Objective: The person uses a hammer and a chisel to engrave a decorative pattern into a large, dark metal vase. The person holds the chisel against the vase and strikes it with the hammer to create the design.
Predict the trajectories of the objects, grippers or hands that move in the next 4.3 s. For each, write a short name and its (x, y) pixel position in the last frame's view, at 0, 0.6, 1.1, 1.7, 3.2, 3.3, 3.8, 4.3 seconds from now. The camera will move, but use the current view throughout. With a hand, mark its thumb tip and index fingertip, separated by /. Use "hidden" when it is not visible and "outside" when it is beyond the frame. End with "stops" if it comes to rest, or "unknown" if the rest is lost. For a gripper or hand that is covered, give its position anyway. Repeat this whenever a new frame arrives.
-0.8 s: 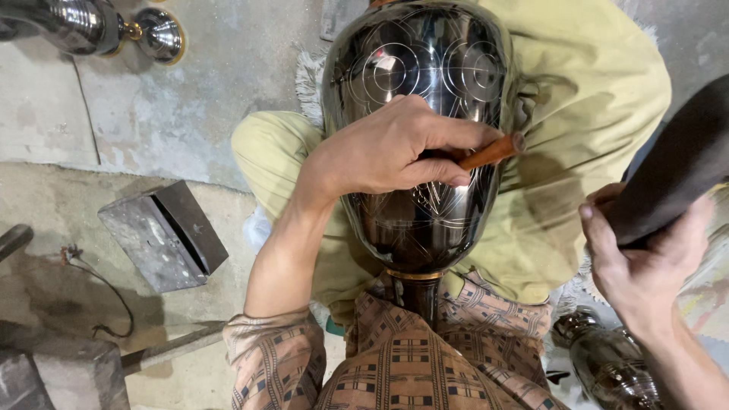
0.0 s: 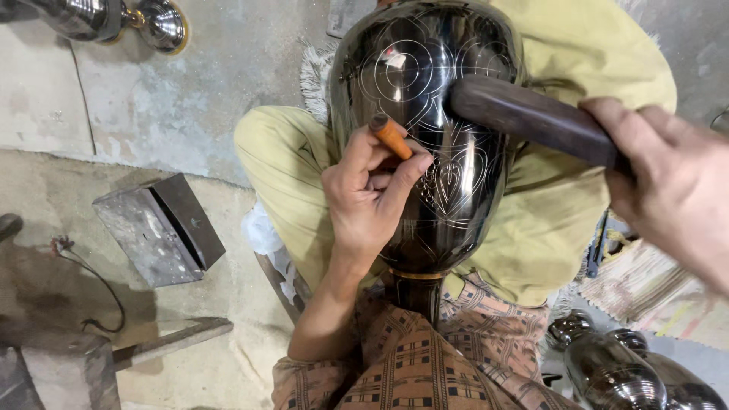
orange-handled chisel: (395, 140) (407, 153) (394, 160) hidden (435, 155) (430, 153) (433, 158) (434, 160)
dark wooden hammer stick: (544, 122) (515, 91) (523, 91) (468, 139) (535, 102) (548, 78) (524, 100) (533, 102)
left hand: (423, 157)/(403, 131) (429, 159)/(412, 148) (417, 160)/(404, 157) (422, 178)/(399, 173) (451, 173)/(443, 155) (448, 173)/(438, 156) (449, 180)/(441, 159) (448, 180)/(441, 156)
right hand: (620, 159)/(596, 105) (588, 78)/(540, 29) (632, 84)/(561, 32) (573, 101)/(519, 50) (624, 116)/(588, 48) (652, 123)/(598, 62) (631, 134)/(597, 91) (664, 129)/(608, 77)

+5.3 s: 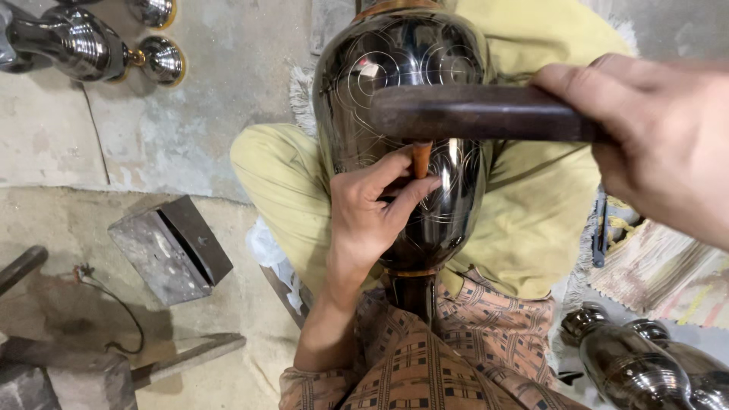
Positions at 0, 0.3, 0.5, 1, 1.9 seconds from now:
orange-handled chisel: (421, 161) (420, 164) (419, 157) (392, 158) (397, 168)
dark wooden hammer stick: (499, 114) (506, 117) (510, 115) (539, 89) (493, 110)
left hand: (431, 179)/(424, 162) (432, 179)/(426, 157) (436, 178)/(424, 146) (418, 174)/(399, 151) (418, 174)/(409, 170)
right hand: (588, 116)/(547, 58) (606, 125)/(569, 69) (619, 125)/(577, 69) (615, 131)/(591, 78) (609, 103)/(548, 59)

